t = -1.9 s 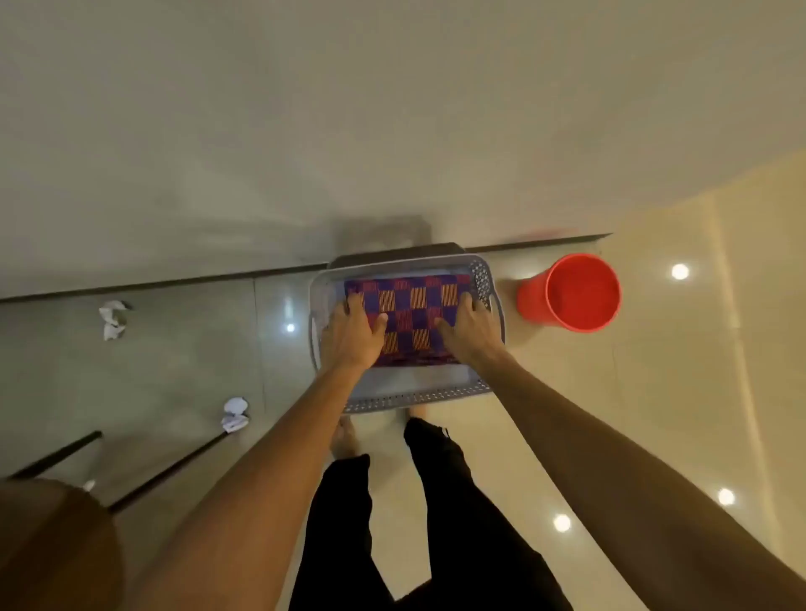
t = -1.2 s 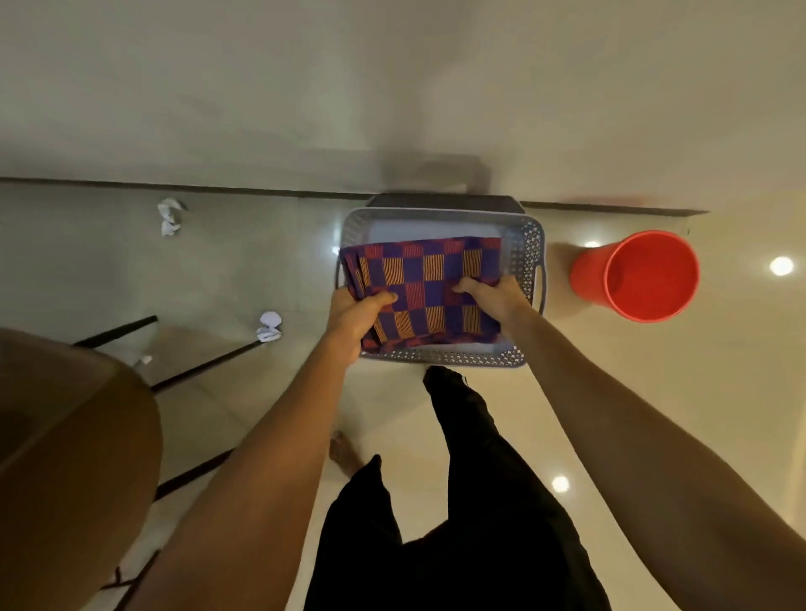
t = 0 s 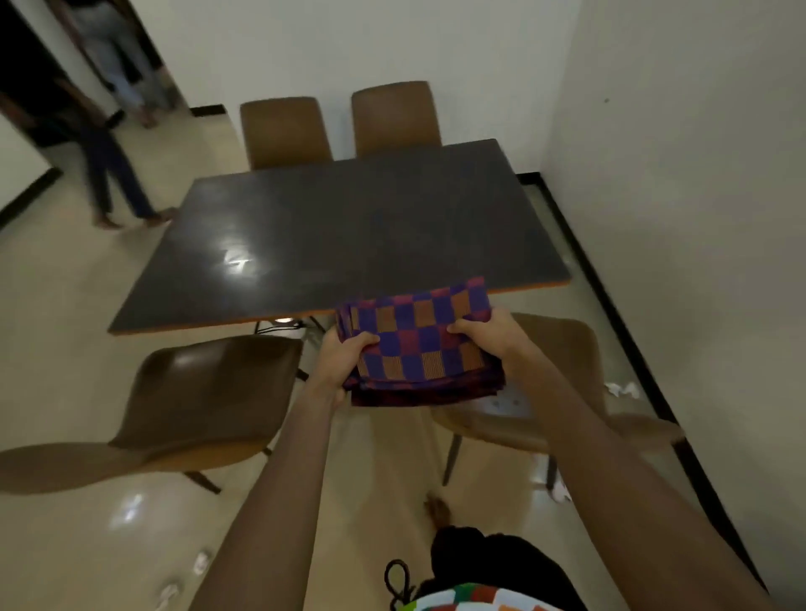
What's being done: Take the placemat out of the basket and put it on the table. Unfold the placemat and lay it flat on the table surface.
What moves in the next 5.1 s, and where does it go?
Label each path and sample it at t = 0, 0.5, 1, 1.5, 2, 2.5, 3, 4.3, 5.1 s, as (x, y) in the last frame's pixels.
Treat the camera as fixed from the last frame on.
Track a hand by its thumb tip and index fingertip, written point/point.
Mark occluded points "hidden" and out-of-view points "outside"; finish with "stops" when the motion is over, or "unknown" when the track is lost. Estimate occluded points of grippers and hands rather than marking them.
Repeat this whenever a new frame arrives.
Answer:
purple and orange checkered placemat: (417, 338) (310, 241) (303, 180) (333, 153) (347, 173) (326, 136) (348, 153) (369, 167) (432, 114)
left hand: (378, 339)/(374, 327) (277, 240)/(273, 237) (274, 179)/(272, 180) (309, 150)/(299, 147) (328, 182)/(329, 181) (331, 126)/(331, 122) (346, 132)/(361, 113) (383, 132)/(382, 130) (374, 80)/(378, 88)
right hand: (447, 326)/(454, 320) (335, 227)/(340, 227) (325, 169)/(330, 172) (354, 148)/(361, 151) (362, 155)/(364, 156) (325, 116)/(327, 120) (353, 125)/(359, 132) (375, 132)/(386, 135) (513, 84)/(506, 83)

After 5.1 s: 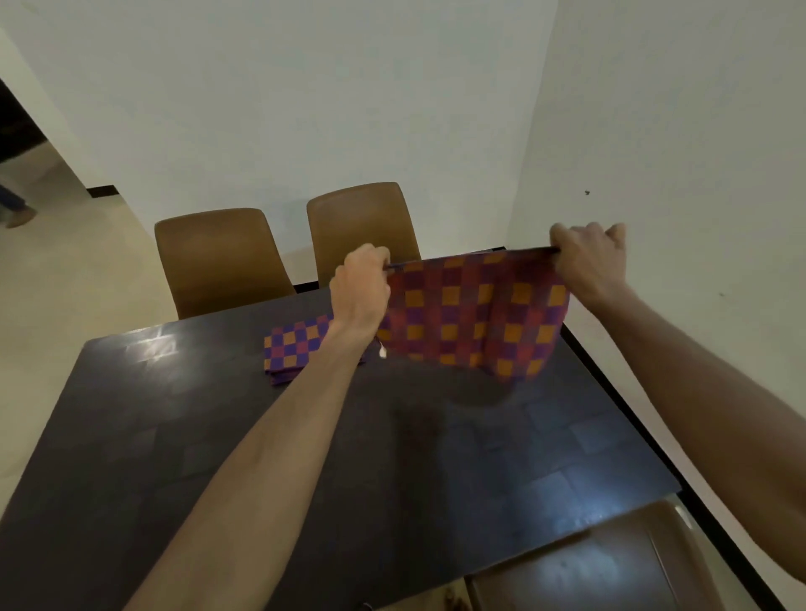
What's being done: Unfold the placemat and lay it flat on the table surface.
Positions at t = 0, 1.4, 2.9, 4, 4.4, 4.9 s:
purple and orange checkered placemat: (472, 312) (484, 436) (489, 429) stops
purple and orange checkered placemat: (297, 346) (297, 346) (281, 350) (353, 295) (386, 296) (401, 324)
left hand: (374, 268)/(382, 282) (423, 496)/(426, 490) (263, 363)/(261, 369) (329, 261)/(334, 257) (382, 247)/(375, 236) (384, 238)/(392, 247)
right hand: (580, 259)/(568, 257) (575, 451)/(567, 434) (298, 314)/(301, 315) (350, 266)/(343, 259) (403, 236)/(388, 247) (383, 233)/(373, 216)

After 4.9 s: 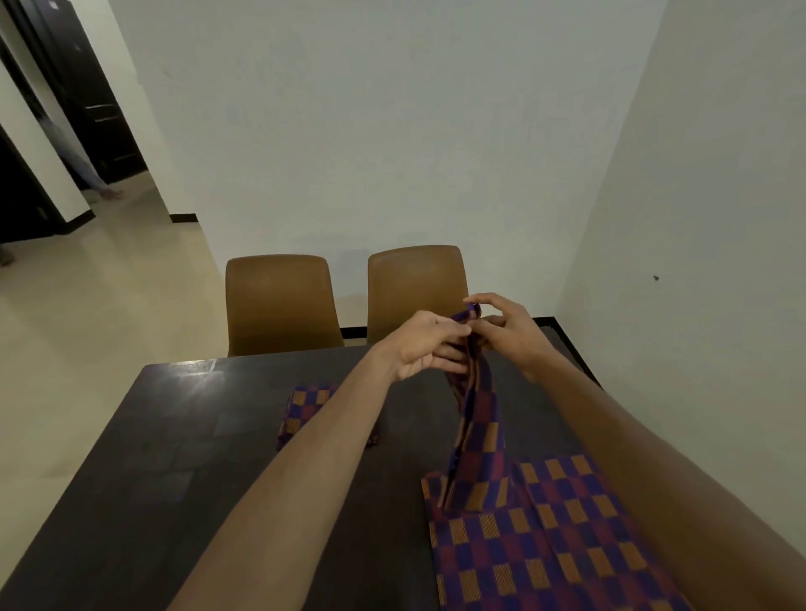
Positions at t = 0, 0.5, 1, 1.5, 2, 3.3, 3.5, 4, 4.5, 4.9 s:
purple and orange checkered placemat: (476, 422) (462, 374) (505, 357) (491, 366) (490, 397) (493, 390) stops
purple and orange checkered placemat: (312, 413) (312, 413) (312, 413) (312, 413) (312, 413) (312, 413) (295, 345) (239, 337) (251, 555) outside
left hand: (472, 328)/(477, 337) (434, 344)/(434, 332) (392, 302)/(393, 303) (418, 410)/(424, 400) (408, 451)/(412, 445) (308, 452)/(309, 428) (327, 437)/(318, 426) (330, 379)/(337, 374) (292, 415)/(300, 404) (324, 510)/(324, 517)
right hand: (469, 321)/(461, 302) (481, 324)/(481, 312) (577, 288)/(564, 284) (595, 379)/(588, 384) (570, 426)/(567, 416) (367, 386)/(369, 387) (360, 383)/(359, 377) (327, 366)/(337, 356) (353, 408)/(341, 411) (330, 439)/(327, 432)

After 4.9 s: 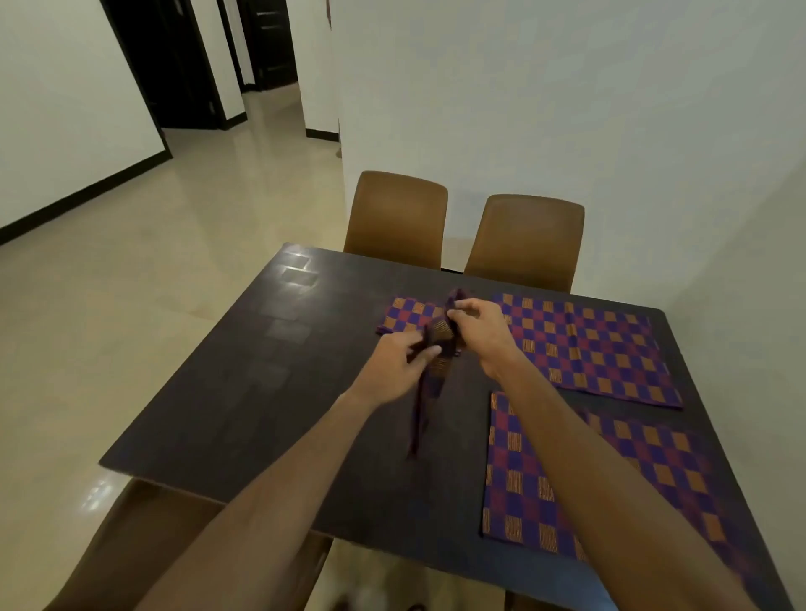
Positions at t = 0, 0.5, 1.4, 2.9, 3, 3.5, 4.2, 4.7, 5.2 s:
purple and orange checkered placemat: (435, 359) (378, 401) (304, 339) (306, 407) stops
purple and orange checkered placemat: (407, 316) (407, 316) (407, 316) (407, 316) (407, 316) (407, 316) (407, 316) (426, 313) (428, 294)
left hand: (442, 351)/(441, 354) (384, 349)/(372, 348) (196, 349)/(210, 341) (262, 415)/(257, 390) (261, 417)/(255, 392) (283, 415)/(280, 389) (388, 365)/(381, 350) (392, 322)/(380, 318) (425, 281)/(425, 270)
right hand: (451, 309)/(447, 306) (413, 317)/(400, 324) (386, 391)/(376, 383) (339, 438)/(363, 405) (339, 440)/(363, 406) (339, 433)/(363, 410) (429, 359)/(441, 346) (440, 349)/(441, 335) (420, 282)/(419, 276)

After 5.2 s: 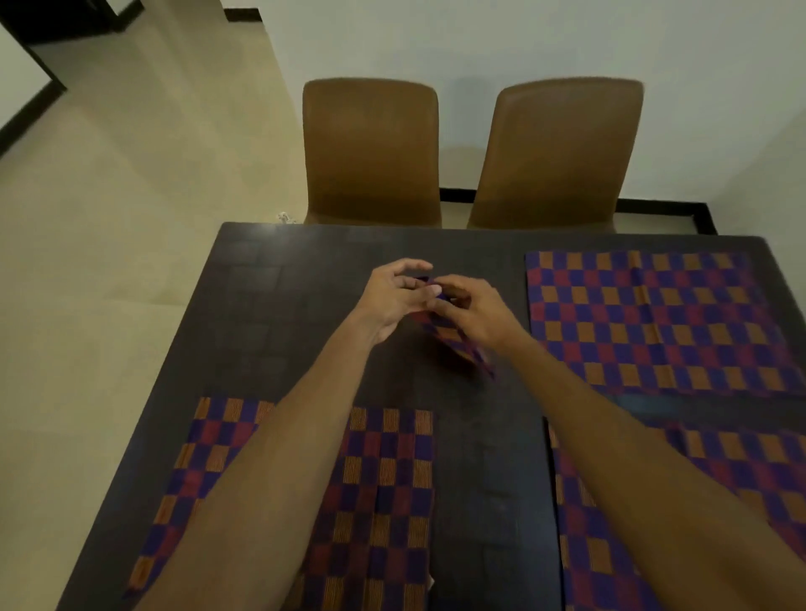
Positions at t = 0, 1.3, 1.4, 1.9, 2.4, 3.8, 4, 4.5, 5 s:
purple and orange checkered placemat: (450, 333) (369, 306) (371, 295) (345, 343) (321, 184) (332, 307) (335, 305) (326, 312) (326, 312)
left hand: (438, 296)/(434, 273) (341, 201)/(361, 200) (312, 195)/(331, 207) (190, 282)/(185, 277) (152, 190)/(169, 196) (240, 388)/(242, 362) (220, 386)/(220, 356) (228, 388)/(222, 351) (419, 432)/(424, 397)
right hand: (432, 302)/(427, 287) (436, 207)/(433, 218) (435, 220)/(429, 229) (475, 303)/(463, 304) (450, 209)/(436, 193) (436, 399)/(429, 361) (437, 402)/(428, 361) (433, 397)/(429, 356) (515, 486)/(519, 443)

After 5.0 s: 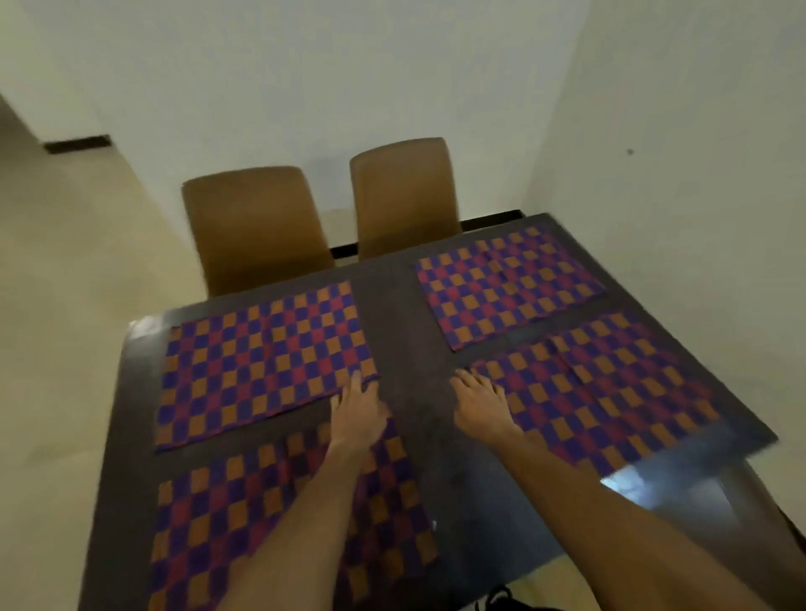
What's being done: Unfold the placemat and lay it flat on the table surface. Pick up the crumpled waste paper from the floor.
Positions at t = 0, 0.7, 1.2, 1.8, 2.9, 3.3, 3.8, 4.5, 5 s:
crumpled white paper ball: hidden hidden outside outside outside (801, 598) (725, 571) (802, 486) (719, 438)
small crumpled white paper: hidden hidden (695, 610) (695, 610) (695, 610) (698, 610) (703, 609) (762, 483) (697, 448)
left hand: (379, 405)/(374, 381) outside outside outside (745, 589)/(730, 581) outside/(797, 584) (735, 580)/(727, 575) (805, 478)/(790, 473) (728, 440)/(719, 440)
right hand: (460, 407)/(452, 380) outside outside outside outside/(706, 603) (804, 604)/(797, 596) (725, 602)/(718, 587) outside (718, 456)/(710, 441)

